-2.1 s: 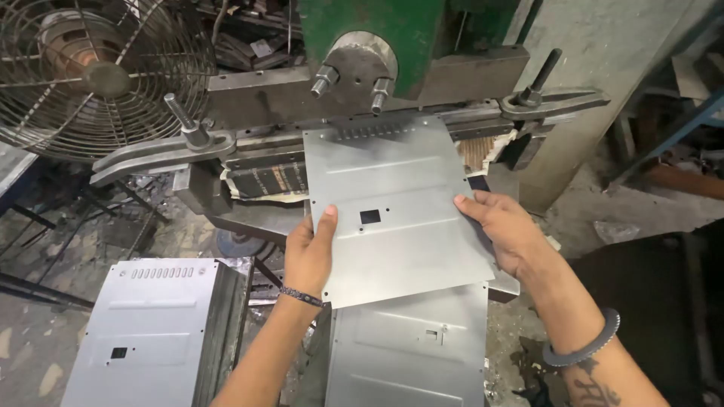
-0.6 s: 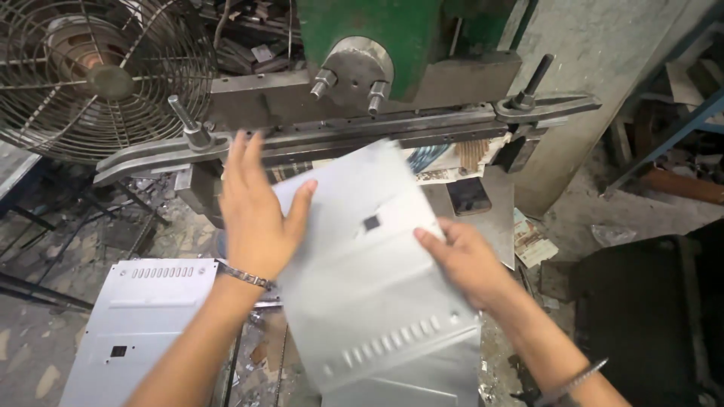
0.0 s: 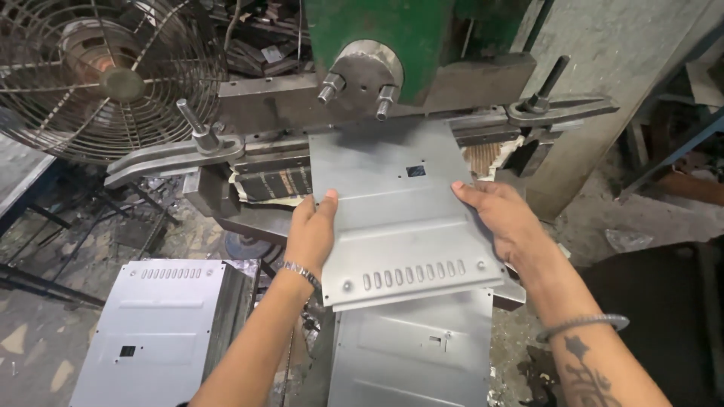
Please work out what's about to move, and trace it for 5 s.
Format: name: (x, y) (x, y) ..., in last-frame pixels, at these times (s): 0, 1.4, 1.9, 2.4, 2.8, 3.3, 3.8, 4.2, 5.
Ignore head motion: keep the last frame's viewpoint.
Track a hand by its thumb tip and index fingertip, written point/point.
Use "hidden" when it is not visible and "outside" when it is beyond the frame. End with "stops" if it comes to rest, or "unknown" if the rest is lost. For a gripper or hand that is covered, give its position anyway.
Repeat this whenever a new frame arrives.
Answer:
grey louvered metal panel: (402, 213) (414, 354) stops
grey louvered metal panel: (153, 335) (153, 335) (252, 294) (337, 259) (396, 235) (406, 214) (405, 213) (406, 217) (365, 365)
left hand: (332, 189)/(328, 193) (114, 258)/(105, 268) unknown
right hand: (456, 183)/(448, 192) (551, 291)/(543, 292) (491, 311)/(479, 312) (451, 318)/(429, 318) (457, 224)/(445, 226) (464, 198)/(456, 204) (463, 195)/(457, 202) (461, 199)/(456, 206) (395, 347)/(404, 334)

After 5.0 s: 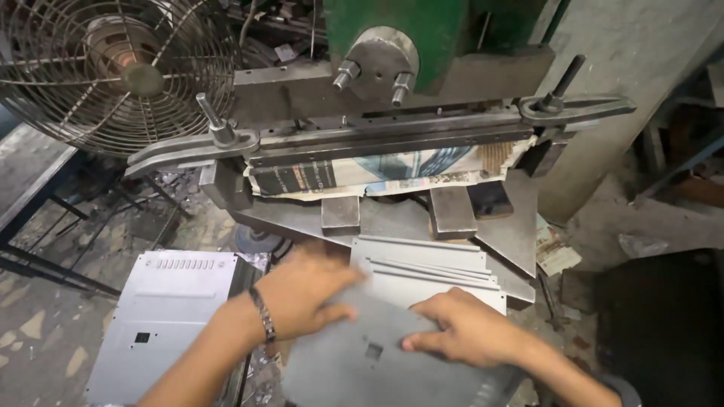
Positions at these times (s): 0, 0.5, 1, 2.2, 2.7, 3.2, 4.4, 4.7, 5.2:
grey louvered metal panel: (379, 356) (415, 205) (413, 205) (431, 347) stops
grey louvered metal panel: (161, 322) (161, 322) (161, 322) (161, 322) hidden hidden (419, 205) (422, 208) (408, 350)
left hand: (351, 310)/(352, 280) (349, 195)/(348, 193) (348, 197)/(351, 192) (130, 240)/(126, 249) unknown
right hand: (407, 340)/(416, 328) (464, 180)/(455, 192) (461, 181)/(452, 196) (559, 255)/(546, 265) (536, 279)/(520, 288) (470, 280)/(450, 292) (487, 207)/(484, 215) (490, 209)/(488, 207) (425, 331)/(420, 282)

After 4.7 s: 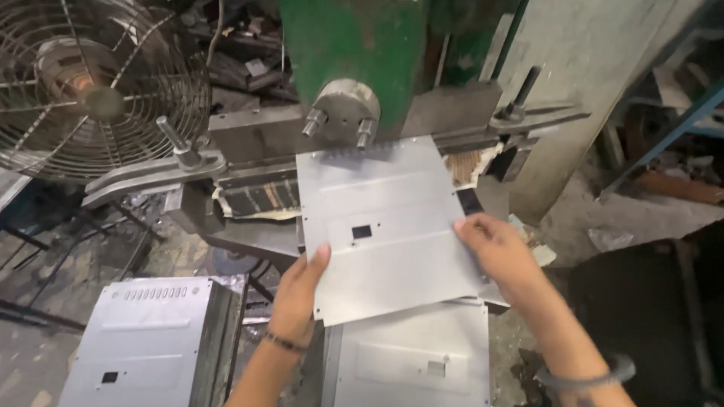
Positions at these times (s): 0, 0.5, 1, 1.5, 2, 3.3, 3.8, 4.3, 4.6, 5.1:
grey louvered metal panel: (387, 226) (378, 369) (384, 227) (384, 222) (386, 222) (396, 366) stops
grey louvered metal panel: (139, 353) (139, 353) (139, 353) (139, 353) (139, 353) (139, 353) (137, 350) (132, 343) (368, 231) (387, 227)
left hand: (326, 248)/(337, 246) (325, 332)/(324, 315) (326, 220)/(324, 210) (324, 209)/(330, 204) (326, 214)/(330, 211) (81, 402)/outside unknown
right hand: (454, 221)/(453, 220) (398, 347)/(390, 298) (433, 204)/(430, 212) (431, 200)/(440, 207) (436, 203)/(435, 211) (509, 275)/(496, 287) (500, 296)/(488, 308) (429, 311)/(414, 320) (432, 240)/(419, 246) (446, 231)/(437, 238)

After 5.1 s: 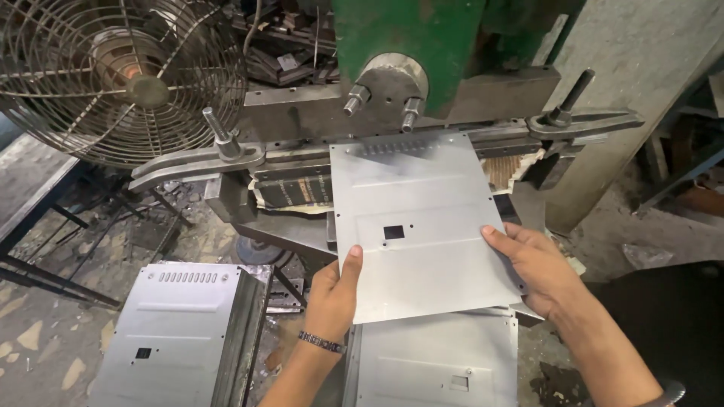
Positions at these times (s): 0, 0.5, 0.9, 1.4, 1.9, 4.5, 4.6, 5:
grey louvered metal panel: (421, 224) (420, 222) (420, 252) (406, 326) (424, 220) (428, 368) stops
grey louvered metal panel: (169, 341) (169, 341) (169, 341) (169, 341) (169, 341) hidden (210, 325) (413, 226)
left hand: (355, 250)/(374, 267) (356, 248)/(376, 260) (372, 299)/(376, 278) (346, 268)/(315, 223) (363, 212)/(365, 202) unknown
right hand: (485, 231)/(474, 238) (486, 228)/(476, 236) (484, 232)/(518, 181) (442, 308)/(451, 294) (476, 204)/(472, 210) (502, 310)/(489, 314) (480, 308)/(461, 310) (485, 221)/(478, 222)

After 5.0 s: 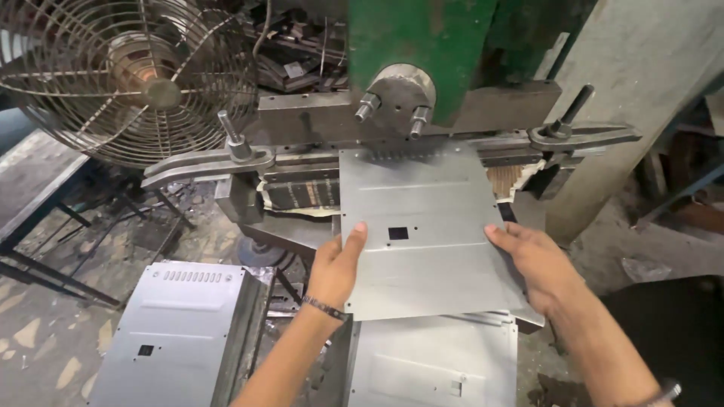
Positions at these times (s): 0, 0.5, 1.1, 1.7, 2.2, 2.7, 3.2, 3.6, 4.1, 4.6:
grey louvered metal panel: (424, 230) (436, 222) (433, 221) (413, 324) (434, 221) (437, 219) (431, 230) (434, 288) (438, 365) (438, 365)
left hand: (360, 231)/(370, 246) (366, 225)/(379, 234) (370, 263)/(382, 253) (348, 272)/(326, 231) (360, 215)/(359, 209) (360, 215)/(364, 207) (358, 239)/(361, 230) (309, 275)/(316, 260) (85, 364)/(83, 356) unknown
right hand: (490, 229)/(482, 231) (492, 226)/(483, 232) (505, 218)/(517, 203) (439, 306)/(443, 298) (488, 205)/(475, 215) (487, 205)/(475, 215) (489, 215)/(477, 222) (524, 270)/(517, 277) (586, 301)/(568, 312) (505, 296)/(490, 305)

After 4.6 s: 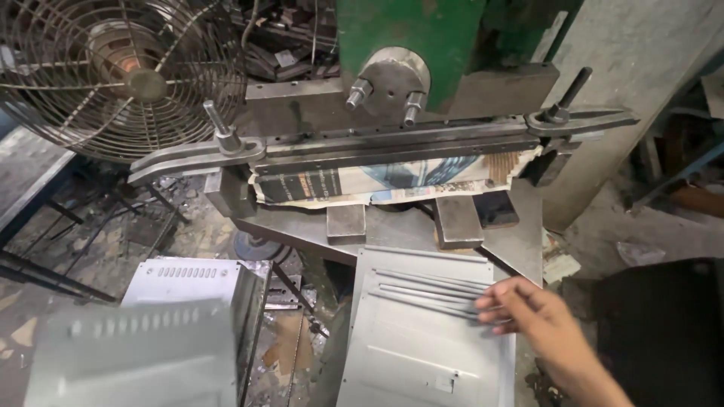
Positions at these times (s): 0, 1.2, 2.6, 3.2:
grey louvered metal panel: hidden (423, 220) (413, 269) (426, 221)
right hand: (505, 290)/(490, 298) (478, 203)/(467, 212) (464, 259)/(456, 268) (481, 209)/(475, 219)

